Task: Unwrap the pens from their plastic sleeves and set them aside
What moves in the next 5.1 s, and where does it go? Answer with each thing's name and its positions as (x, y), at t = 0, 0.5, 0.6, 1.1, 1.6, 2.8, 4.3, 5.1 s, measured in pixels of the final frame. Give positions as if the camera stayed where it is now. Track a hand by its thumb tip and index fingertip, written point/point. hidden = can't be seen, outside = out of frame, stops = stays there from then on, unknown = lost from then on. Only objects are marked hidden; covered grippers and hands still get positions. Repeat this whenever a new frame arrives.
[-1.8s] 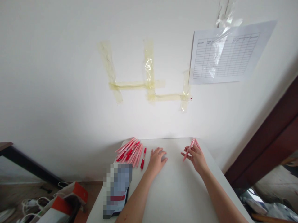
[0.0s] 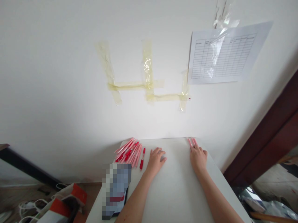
red and clear pen barrel: (142, 158) (142, 158) (142, 158) (142, 158) (142, 158) (142, 158) hidden (162, 155)
red pen grip section: (142, 164) (142, 164) (142, 164) (142, 164) (142, 164) (142, 164) hidden (167, 154)
left hand: (165, 159)/(166, 154) (165, 159)/(166, 154) (165, 159)/(166, 154) (165, 159)/(166, 154) (165, 159)/(166, 154) (162, 157)/(164, 153) (147, 154)/(149, 147) (161, 156)/(163, 147)
right hand: (193, 150)/(191, 151) (196, 151)/(193, 149) (196, 150)/(193, 149) (199, 151)/(195, 148) (199, 151)/(198, 146) (182, 153)/(178, 146) (176, 157)/(172, 151) (175, 157)/(172, 149)

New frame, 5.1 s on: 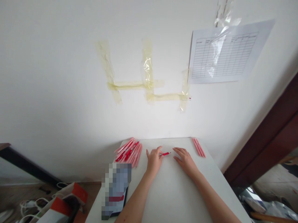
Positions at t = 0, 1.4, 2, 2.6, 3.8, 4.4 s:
red and clear pen barrel: (162, 155) (167, 154) stops
red pen grip section: (167, 154) (173, 154) stops
left hand: (161, 156)/(163, 147) (165, 156)/(166, 154) (165, 156)/(167, 155) (165, 155)/(166, 153) (165, 154)/(168, 154) (166, 155)/(169, 154)
right hand: (175, 157)/(172, 149) (177, 154)/(174, 152) (178, 154)/(176, 157) (178, 154)/(177, 158) (176, 154)/(175, 154) (176, 154)/(174, 153)

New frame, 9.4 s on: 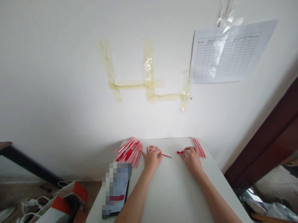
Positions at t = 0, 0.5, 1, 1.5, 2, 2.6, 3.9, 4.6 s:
small metal spring: (170, 157) (171, 158) (171, 158) (171, 157) (171, 157) (173, 156) (180, 154) (180, 154)
right hand: (181, 153)/(181, 153) (181, 154)/(185, 156) (183, 153)/(185, 155) (184, 153)/(186, 154) (183, 152)/(186, 154) (177, 157)/(175, 154) (182, 153)/(183, 155) (182, 153)/(183, 154)

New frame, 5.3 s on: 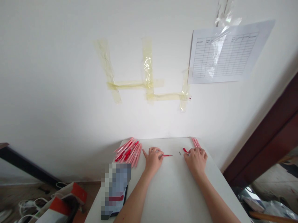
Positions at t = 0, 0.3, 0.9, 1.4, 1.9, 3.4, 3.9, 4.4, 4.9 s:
thin red ink refill: (168, 155) (168, 155) (167, 155) (167, 155) (170, 156) (176, 152) (178, 151) (178, 151) (177, 149)
left hand: (162, 157)/(164, 157) (162, 157)/(164, 156) (162, 157)/(164, 156) (162, 157)/(164, 156) (166, 157)/(167, 156) (160, 154)/(162, 151) (161, 155)/(162, 152) (161, 155)/(163, 151) (168, 159)/(168, 152)
right hand: (187, 152)/(190, 153) (184, 152)/(186, 154) (182, 153)/(185, 155) (182, 152)/(185, 153) (176, 156)/(174, 154) (180, 155)/(181, 157) (180, 155)/(181, 157) (180, 155)/(181, 157) (174, 159)/(172, 157)

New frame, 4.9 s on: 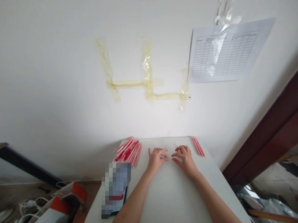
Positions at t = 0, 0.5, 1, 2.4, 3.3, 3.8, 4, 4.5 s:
red and clear pen barrel: (163, 157) (165, 157) (166, 154) (166, 151) (165, 151) (161, 149) (160, 150) (161, 154)
left hand: (168, 158)/(168, 151) (170, 159)/(170, 151) (163, 156)/(165, 153) (162, 151)/(164, 148) (160, 150)/(163, 148) (156, 149)/(158, 147) (155, 150)/(158, 147) (155, 154)/(159, 151)
right hand: (174, 158)/(172, 156) (172, 159)/(171, 157) (177, 153)/(176, 152) (174, 157)/(173, 157) (174, 156)/(174, 155) stops

